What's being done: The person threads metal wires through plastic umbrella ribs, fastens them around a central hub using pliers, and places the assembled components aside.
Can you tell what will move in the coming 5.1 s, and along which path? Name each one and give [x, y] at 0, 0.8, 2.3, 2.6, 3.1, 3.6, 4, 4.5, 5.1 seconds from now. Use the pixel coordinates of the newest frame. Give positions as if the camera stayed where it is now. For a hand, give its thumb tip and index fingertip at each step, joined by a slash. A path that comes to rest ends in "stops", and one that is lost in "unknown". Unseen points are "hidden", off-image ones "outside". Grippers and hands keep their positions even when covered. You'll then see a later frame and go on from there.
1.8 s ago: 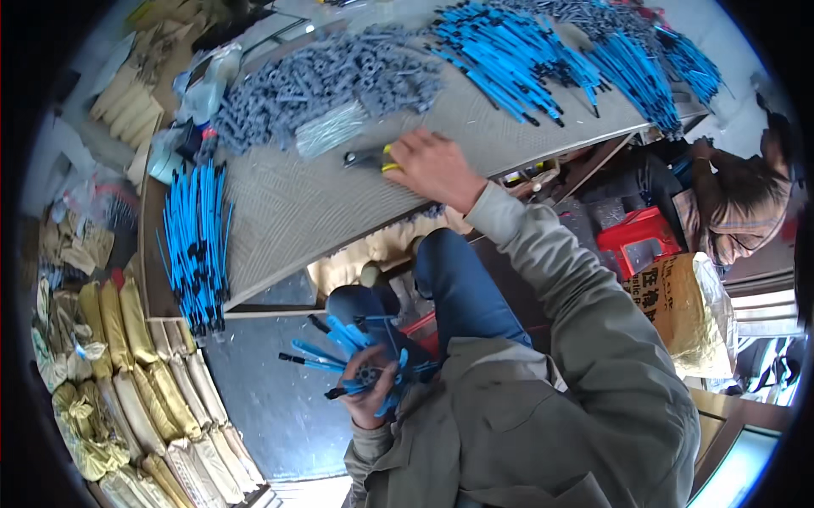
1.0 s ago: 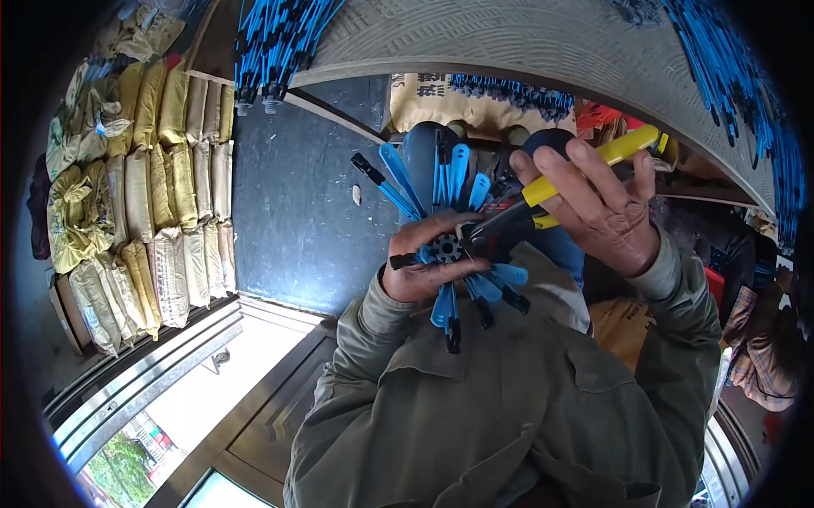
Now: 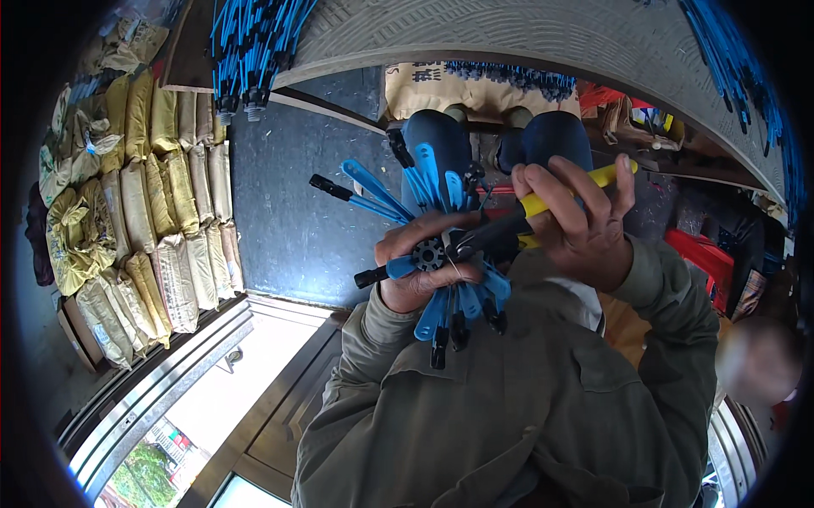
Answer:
yellow-handled pliers: [524, 218] [541, 284] [528, 247] [538, 276] [531, 277] [535, 276] [532, 249] [526, 238] [560, 256]
blue umbrella rib assembly with hub: [431, 253] [459, 280] [442, 267] [449, 270] [441, 270] [446, 273] [445, 270] [455, 258] [463, 264]
left hand: [484, 285]/[465, 214] [484, 339]/[496, 250] [485, 312]/[478, 219] [483, 316]/[496, 240] [472, 319]/[490, 246] [477, 322]/[493, 253] [491, 305]/[478, 233] [497, 296]/[479, 231] [484, 311]/[494, 257]
right hand: [527, 201]/[515, 185] [589, 303]/[584, 269] [553, 239]/[557, 220] [578, 319]/[542, 274] [578, 306]/[534, 278] [579, 308]/[544, 267] [561, 267]/[543, 226] [547, 252]/[543, 224] [600, 282]/[596, 251]

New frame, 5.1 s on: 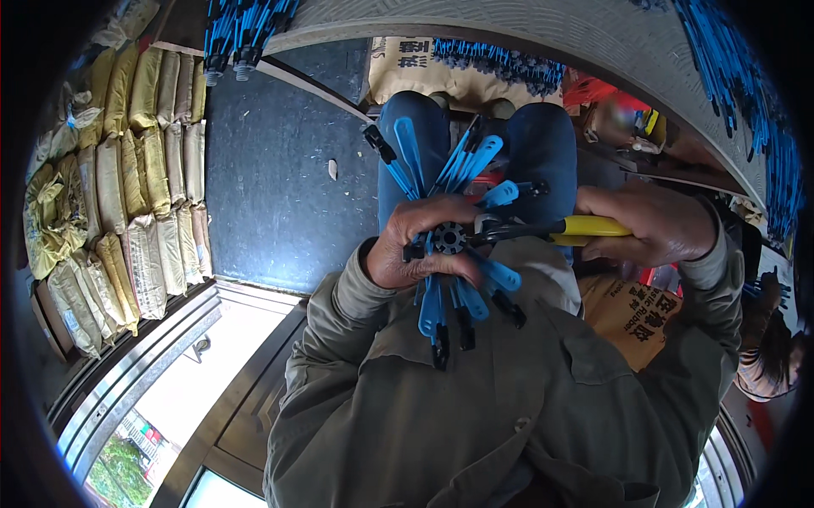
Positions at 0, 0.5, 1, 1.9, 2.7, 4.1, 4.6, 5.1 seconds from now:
yellow-handled pliers: [553, 230] [564, 145] [632, 24] stops
blue umbrella rib assembly with hub: [448, 239] [430, 186] [415, 82] outside outside stops
left hand: [471, 286]/[483, 229] [454, 221]/[454, 169] [417, 98]/[401, 56] [214, 28]/[204, 16] [337, 60]/[221, 63] [410, 109]/[371, 92] [407, 103]/[372, 88] [422, 110]/[390, 96]
right hand: [592, 259]/[588, 229] [592, 172]/[597, 142] [546, 125]/[573, 38] outside outside [521, 155]/[522, 150] [522, 148]/[523, 145] [512, 154]/[514, 153]

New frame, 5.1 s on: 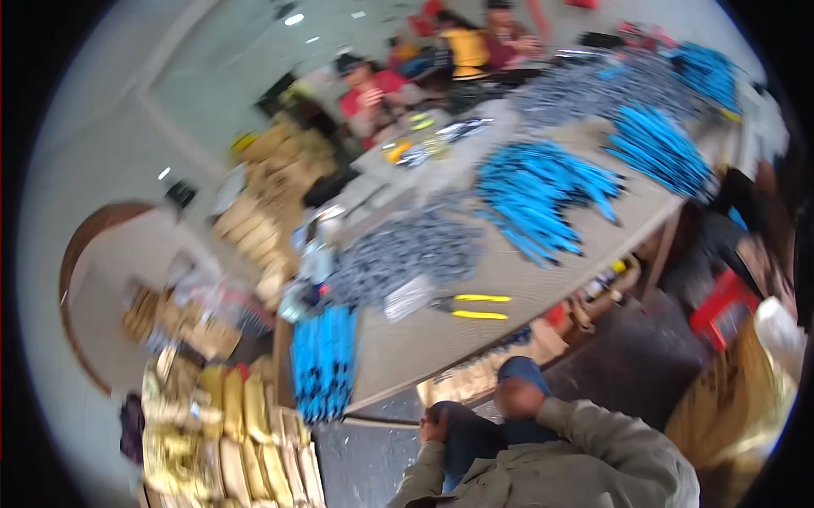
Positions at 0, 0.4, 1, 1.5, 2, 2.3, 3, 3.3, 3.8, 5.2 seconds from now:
bunch of blue umbrella ribs: hidden hidden hidden hidden hidden hidden hidden [479, 200] [523, 134] [415, 377]
left hand: [448, 409]/[429, 407] [456, 416]/[431, 405] [477, 426]/[468, 414] [483, 425]/[474, 415] [479, 424]/[472, 417] [483, 425]/[475, 418] [485, 425]/[478, 418] [485, 425]/[479, 417] [483, 417]/[477, 407] [404, 375]/[402, 364]
right hand: [503, 408]/[505, 406] [498, 403]/[503, 401] [600, 298]/[590, 248] unknown

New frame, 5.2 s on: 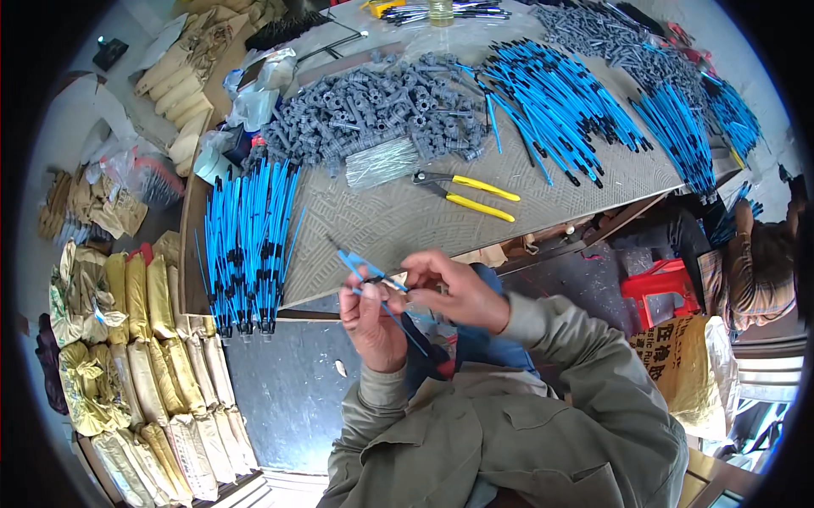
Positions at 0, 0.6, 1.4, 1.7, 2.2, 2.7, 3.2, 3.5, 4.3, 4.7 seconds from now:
bunch of blue umbrella ribs: [379, 287] [379, 336] [396, 315] [402, 331] [414, 349] [415, 340] [381, 303] [395, 315] [397, 364] [414, 354]
left hand: [368, 285]/[363, 266] [349, 332]/[362, 319] [362, 294]/[378, 287] [367, 324]/[383, 312] [385, 332]/[407, 336] [395, 318]/[417, 320] [357, 281]/[389, 254] [383, 288]/[376, 277] [365, 386]/[372, 364] [406, 351]/[415, 334]
right hand: [415, 299]/[407, 266] [563, 136]/[564, 143] [524, 190]/[517, 177] [545, 110]/[558, 105] [525, 132]/[530, 128] [539, 95]/[538, 96] [481, 307]/[469, 335] [450, 352]/[453, 340] [533, 128]/[536, 124] [537, 123]/[548, 118]

